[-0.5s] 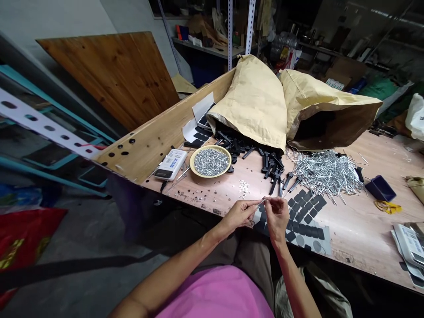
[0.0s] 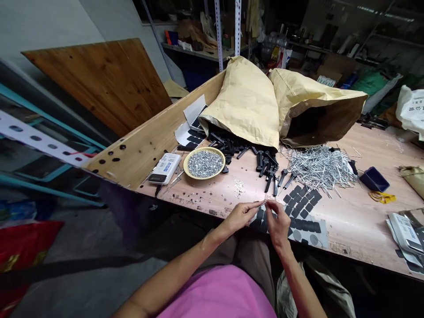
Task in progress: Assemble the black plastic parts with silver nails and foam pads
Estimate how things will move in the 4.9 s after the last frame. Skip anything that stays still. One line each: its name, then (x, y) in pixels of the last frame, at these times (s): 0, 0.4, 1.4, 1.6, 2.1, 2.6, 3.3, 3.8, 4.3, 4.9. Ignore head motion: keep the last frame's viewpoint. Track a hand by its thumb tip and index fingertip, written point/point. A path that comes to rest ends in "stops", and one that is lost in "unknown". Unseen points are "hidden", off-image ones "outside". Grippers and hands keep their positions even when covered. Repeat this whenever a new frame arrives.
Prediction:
silver nail: (262, 203) (266, 215) (272, 222) (273, 224) (277, 218) (280, 219) (279, 224) (281, 222) (286, 222) (287, 225)
small black foam pad: (266, 202) (269, 214) (275, 221) (277, 224) (281, 217) (284, 219) (282, 223) (284, 223) (290, 222) (290, 225)
left hand: (261, 208)/(264, 201) (266, 220)/(269, 215) (272, 224)/(274, 227) (274, 225)/(276, 228) (273, 222)/(282, 219) (277, 224)/(285, 222) (279, 224)/(282, 226) (280, 224)/(283, 228) (289, 227)/(291, 228) (287, 228)/(290, 231)
right hand: (266, 206)/(265, 202) (270, 216)/(268, 214) (279, 221)/(274, 220) (281, 222)/(275, 222) (284, 217)/(278, 216) (286, 221)/(283, 219) (286, 222)/(283, 225) (288, 222)/(284, 223) (294, 220)/(289, 220) (292, 226)/(287, 225)

